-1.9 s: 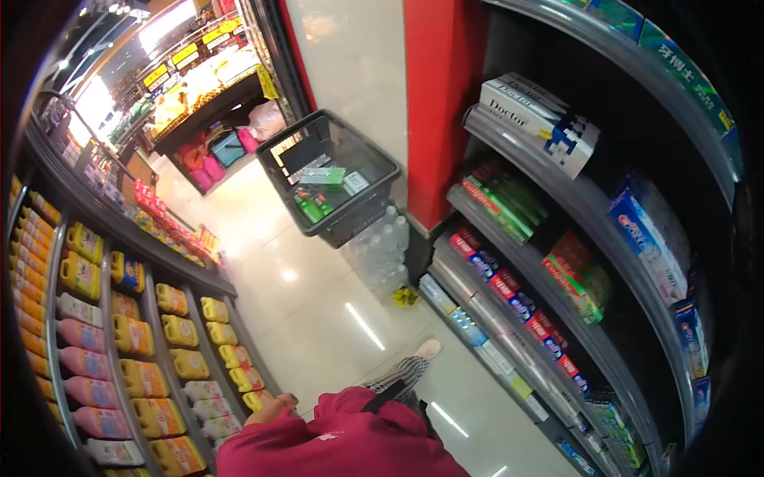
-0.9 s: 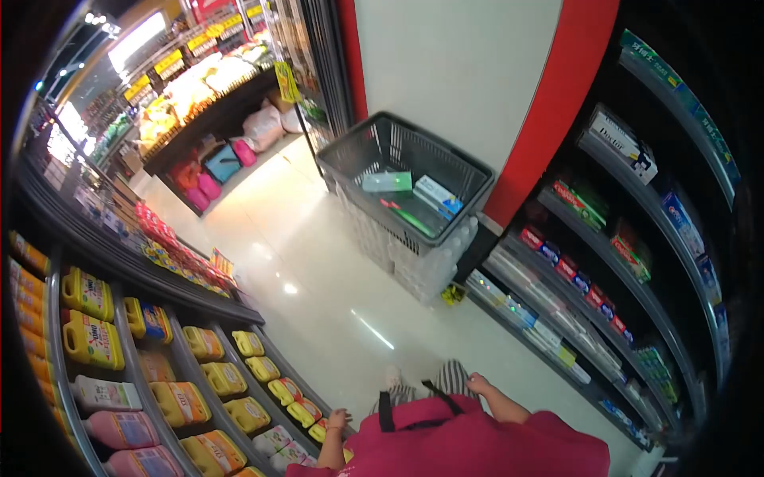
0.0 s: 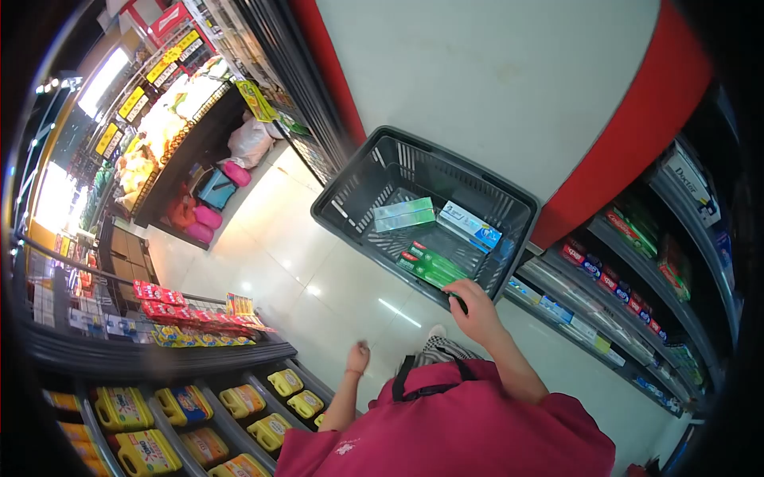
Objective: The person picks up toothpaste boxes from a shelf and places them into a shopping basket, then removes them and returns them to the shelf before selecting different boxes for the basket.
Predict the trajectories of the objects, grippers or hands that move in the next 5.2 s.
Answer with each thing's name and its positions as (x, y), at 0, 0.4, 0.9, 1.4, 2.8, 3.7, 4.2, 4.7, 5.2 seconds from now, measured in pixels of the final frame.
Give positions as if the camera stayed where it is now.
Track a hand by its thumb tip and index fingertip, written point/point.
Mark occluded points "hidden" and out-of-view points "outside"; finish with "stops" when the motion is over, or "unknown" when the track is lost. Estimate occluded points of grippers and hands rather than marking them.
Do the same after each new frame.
green Colgate toothpaste boxes: (427, 273) (427, 273) (423, 267) (428, 266) (440, 243) (545, 389) (571, 443) (639, 403) (667, 367)
left hand: (366, 347)/(363, 343) (346, 238)/(349, 229) (375, 222)/(381, 217) (376, 229)/(382, 224) (407, 229)/(420, 217) (530, 339)/(540, 341) (580, 401)/(578, 408) (639, 367)/(638, 372) (664, 343)/(660, 341)
right hand: (453, 301)/(448, 291) (456, 281)/(456, 266) (433, 283)/(429, 262) (425, 280)/(429, 252) (420, 247)/(432, 209) unknown

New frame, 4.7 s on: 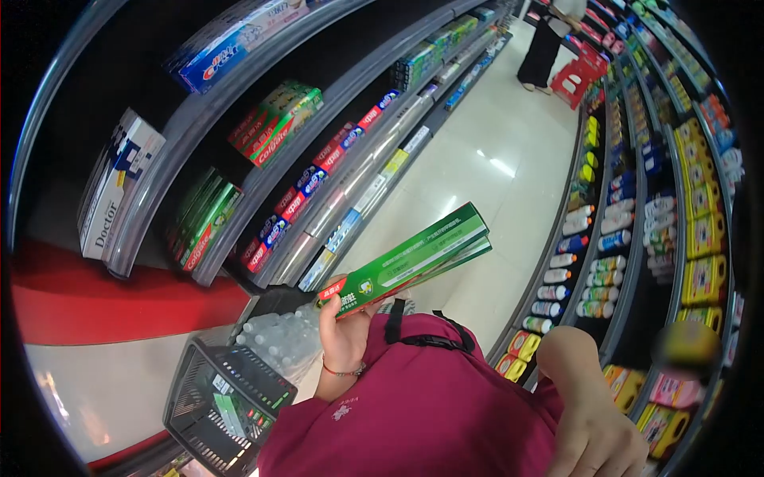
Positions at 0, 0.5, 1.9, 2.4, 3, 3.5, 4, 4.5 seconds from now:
green Colgate toothpaste boxes: (406, 260) (376, 186) (350, 59) (352, 54) (351, 53) (359, 51) (357, 59) (347, 66)
left hand: (328, 297)/(351, 269) (315, 217)/(325, 203) (309, 69)/(307, 71) (318, 54)/(308, 66) (321, 57)/(307, 66) (343, 65)/(317, 64) (349, 74)/(314, 69) (319, 65)/(307, 76)

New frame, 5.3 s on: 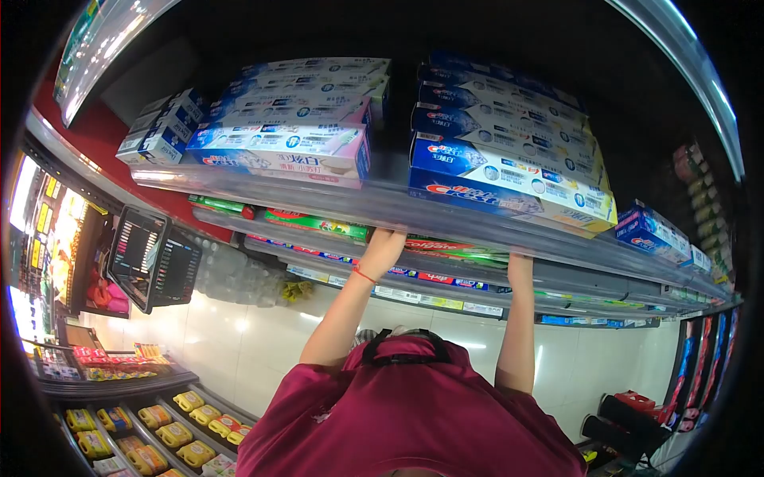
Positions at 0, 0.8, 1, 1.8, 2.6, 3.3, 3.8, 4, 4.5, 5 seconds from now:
green Colgate toothpaste boxes: (456, 252) (464, 252) (443, 243) stops
green Colgate toothpaste boxes: hidden hidden hidden hidden (159, 282) (159, 282) (159, 282) (161, 280) (181, 285) (132, 267)
left hand: (405, 217)/(406, 207) (421, 238)/(421, 227) (408, 350)/(401, 348) unknown
right hand: (505, 247)/(509, 235) (505, 246)/(510, 234) (516, 264)/(521, 251) (272, 362)/(265, 359) (176, 373)/(170, 371) (141, 308)/(139, 299) (137, 298)/(138, 291) (128, 301)/(127, 293) (134, 329)/(134, 324) (131, 317)/(130, 309)

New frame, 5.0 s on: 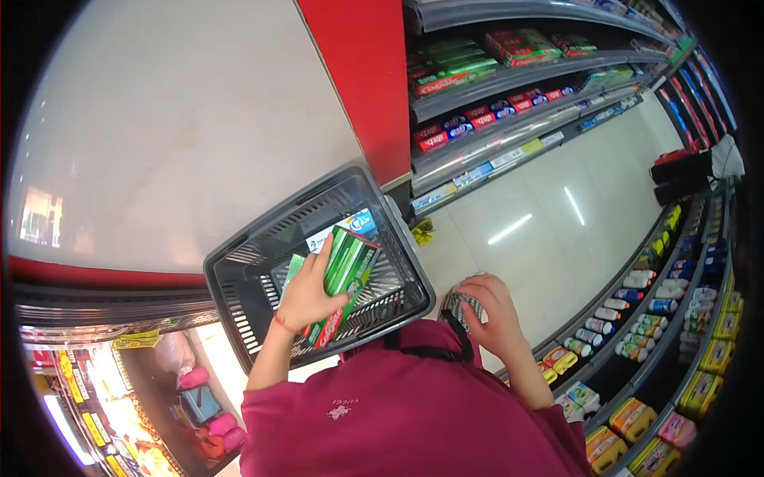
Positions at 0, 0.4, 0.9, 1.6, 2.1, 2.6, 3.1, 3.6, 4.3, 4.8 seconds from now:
green Colgate toothpaste boxes: (338, 286) (440, 306) (535, 276) (623, 218) (630, 139) (603, 81) (565, 43) (554, 34) (564, 35) hidden
left hand: (347, 296)/(328, 235) (444, 336)/(472, 275) (549, 296)/(572, 236) (628, 208)/(612, 168) (626, 122)/(614, 104) (600, 69)/(582, 52) (559, 19)/(551, 13) (549, 17)/(540, 10) (586, 44)/(582, 37) (593, 197)/(584, 206)
right hand: (464, 308)/(462, 290) (474, 308)/(477, 262) (573, 254)/(565, 236) (657, 222)/(646, 212) (659, 145)/(652, 141) (627, 79)/(619, 73) (576, 17)/(567, 16) (560, 20)/(554, 19) (582, 31)/(574, 27) (662, 73)/(666, 89)

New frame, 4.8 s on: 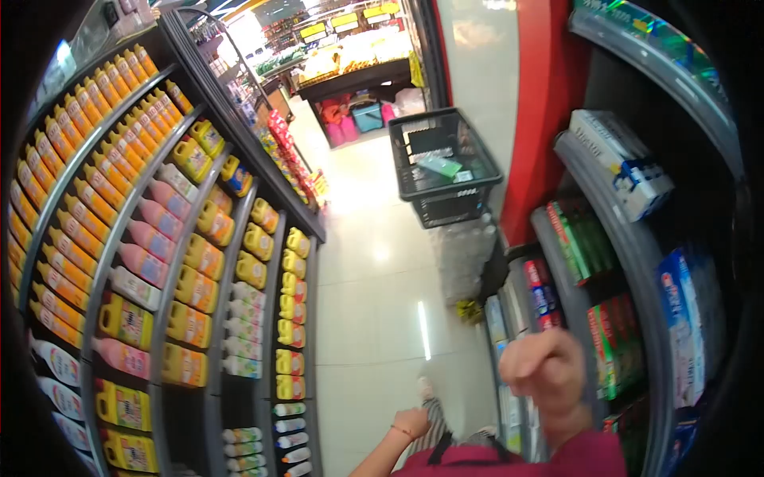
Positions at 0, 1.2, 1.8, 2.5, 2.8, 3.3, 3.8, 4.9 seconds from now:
white and blue Darlie toothpaste boxes: (463, 175) (463, 175) (462, 180) (464, 194) (455, 182) (436, 148) (411, 121) (403, 114)
left hand: (430, 422)/(425, 410) (344, 215)/(347, 205) (399, 145)/(408, 133) (400, 136)/(409, 130) (401, 133)/(412, 128) (428, 131)/(437, 131) (399, 118)/(421, 108) (395, 107)/(417, 111)
right hand: (550, 364)/(519, 373) (381, 183)/(392, 165) (454, 182)/(471, 181) (454, 197)/(473, 193) (444, 182)/(463, 187) (424, 154)/(441, 151) (408, 138)/(423, 126) (404, 123)/(424, 134)

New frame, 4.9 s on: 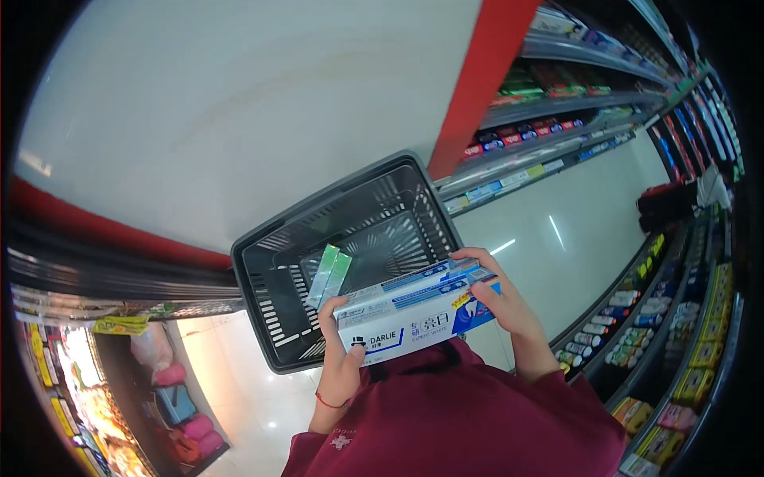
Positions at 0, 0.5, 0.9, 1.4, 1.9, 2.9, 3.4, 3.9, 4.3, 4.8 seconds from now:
white and blue Darlie toothpaste boxes: (418, 311) (585, 291) (631, 301) (640, 276) (656, 187) (622, 84) (616, 86) stops
left hand: (364, 348)/(339, 296) (544, 303)/(511, 264) (610, 293)/(609, 266) (632, 257)/(626, 247) (646, 179)/(641, 166) (626, 88)/(610, 75) (623, 91)/(608, 76) (624, 140)/(617, 134) (620, 186)/(610, 182) (619, 265)/(608, 271)
right hand: (470, 292)/(457, 254) (613, 307)/(607, 259) (646, 312)/(641, 295) (653, 291)/(647, 286) (669, 196)/(666, 191) (634, 87)/(626, 75) (628, 92)/(619, 78) (639, 92)/(637, 88) (701, 124)/(700, 125) (727, 191)/(727, 194)

